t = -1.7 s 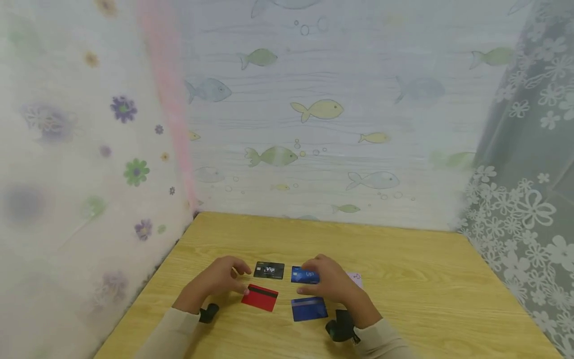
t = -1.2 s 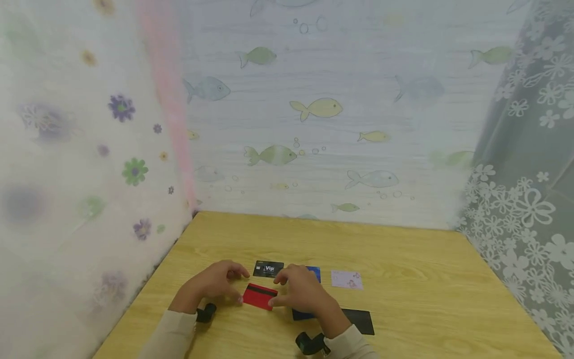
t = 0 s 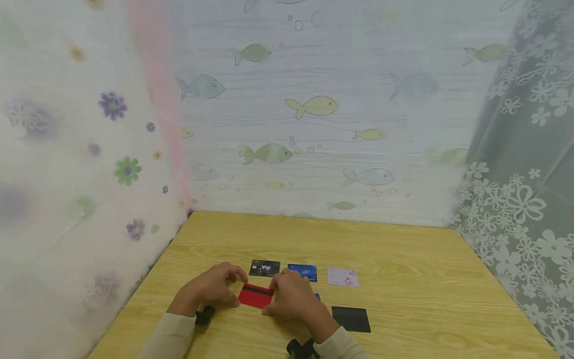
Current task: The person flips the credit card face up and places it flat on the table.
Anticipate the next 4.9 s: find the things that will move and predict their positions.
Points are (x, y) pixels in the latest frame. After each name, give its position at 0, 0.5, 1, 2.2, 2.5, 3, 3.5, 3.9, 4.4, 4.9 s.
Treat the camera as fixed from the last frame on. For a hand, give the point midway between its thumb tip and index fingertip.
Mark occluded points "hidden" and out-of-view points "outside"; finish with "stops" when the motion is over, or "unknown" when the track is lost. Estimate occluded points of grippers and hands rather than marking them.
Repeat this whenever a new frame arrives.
red and white credit card: (256, 296) (256, 296) (255, 297) (253, 292) (254, 287) (256, 280) (252, 276) (251, 275) (254, 277) (257, 281)
left hand: (241, 294) (239, 296) (238, 295) (241, 288) (243, 281) (248, 274) (250, 273) (250, 279) (249, 281) (248, 283)
right hand: (264, 303) (264, 303) (263, 302) (258, 298) (255, 294) (249, 283) (247, 276) (246, 274) (251, 275) (258, 280)

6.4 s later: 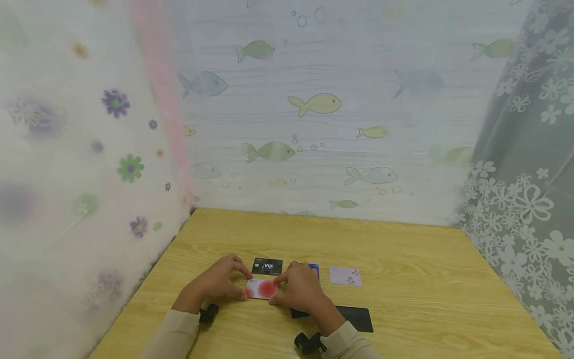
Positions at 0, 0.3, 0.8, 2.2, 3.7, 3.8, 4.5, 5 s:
blue VIP credit card: (300, 313) (300, 313) (300, 313) (300, 313) (308, 302) (308, 302) (308, 295) (310, 291)
left hand: (247, 288) (246, 289) (246, 289) (285, 289) (292, 303) (292, 303) (294, 297) (297, 291)
right hand: (267, 293) (267, 293) (267, 293) (305, 287) (313, 302) (313, 303) (314, 297) (310, 295)

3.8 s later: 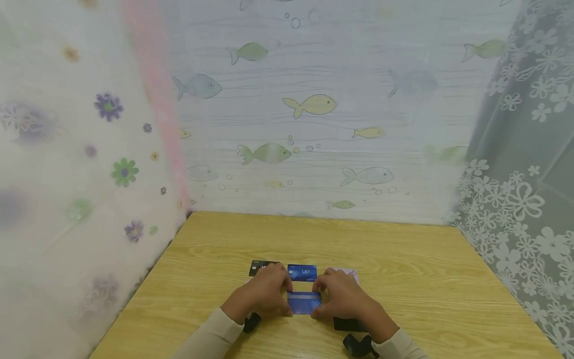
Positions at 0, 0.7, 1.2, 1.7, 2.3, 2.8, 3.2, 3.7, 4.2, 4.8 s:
blue VIP credit card: (304, 303) (304, 296) (306, 292) (308, 286) (306, 283) (303, 280) (306, 281) (307, 284) (304, 288) (303, 293)
left hand: (289, 304) (292, 298) (294, 292) (300, 285) (303, 282) (303, 287) (301, 289) (297, 290) (292, 294) (289, 297)
right hand: (310, 304) (311, 298) (308, 296) (302, 290) (301, 283) (300, 278) (302, 279) (308, 284) (311, 292) (309, 297)

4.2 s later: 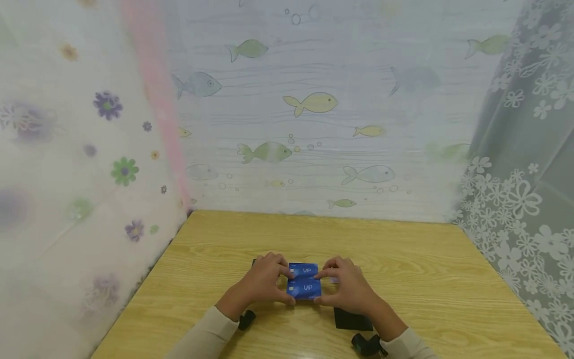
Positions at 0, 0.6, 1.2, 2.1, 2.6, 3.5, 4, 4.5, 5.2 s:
blue VIP credit card: (304, 288) (303, 288) (303, 293) (302, 299) stops
black VIP credit card: (352, 320) (352, 320) (352, 320) (352, 320) (352, 320) (354, 319) (351, 316) (345, 304) (346, 303)
left hand: (292, 292) (290, 295) (289, 296) (288, 295) (293, 295) (333, 313) (336, 318) (330, 306) (331, 304)
right hand: (311, 290) (309, 296) (309, 297) (310, 297) (320, 295) (365, 312) (361, 317) (356, 306) (354, 304)

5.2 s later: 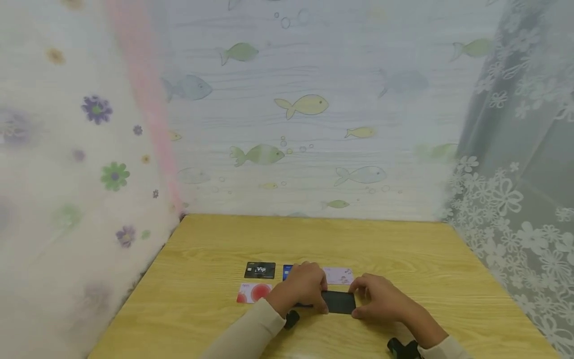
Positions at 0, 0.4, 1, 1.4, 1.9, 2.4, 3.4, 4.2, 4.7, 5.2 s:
black VIP credit card: (339, 302) (338, 301) (339, 297) (341, 291) (340, 287) (341, 285) (344, 283) (342, 291) (341, 296) (341, 298)
left hand: (325, 304) (325, 304) (327, 297) (333, 290) (336, 286) (335, 287) (334, 295) (329, 296) stops
right hand: (347, 304) (347, 303) (345, 301) (339, 295) (334, 290) (337, 283) (344, 281) (349, 291) (348, 296) (348, 297)

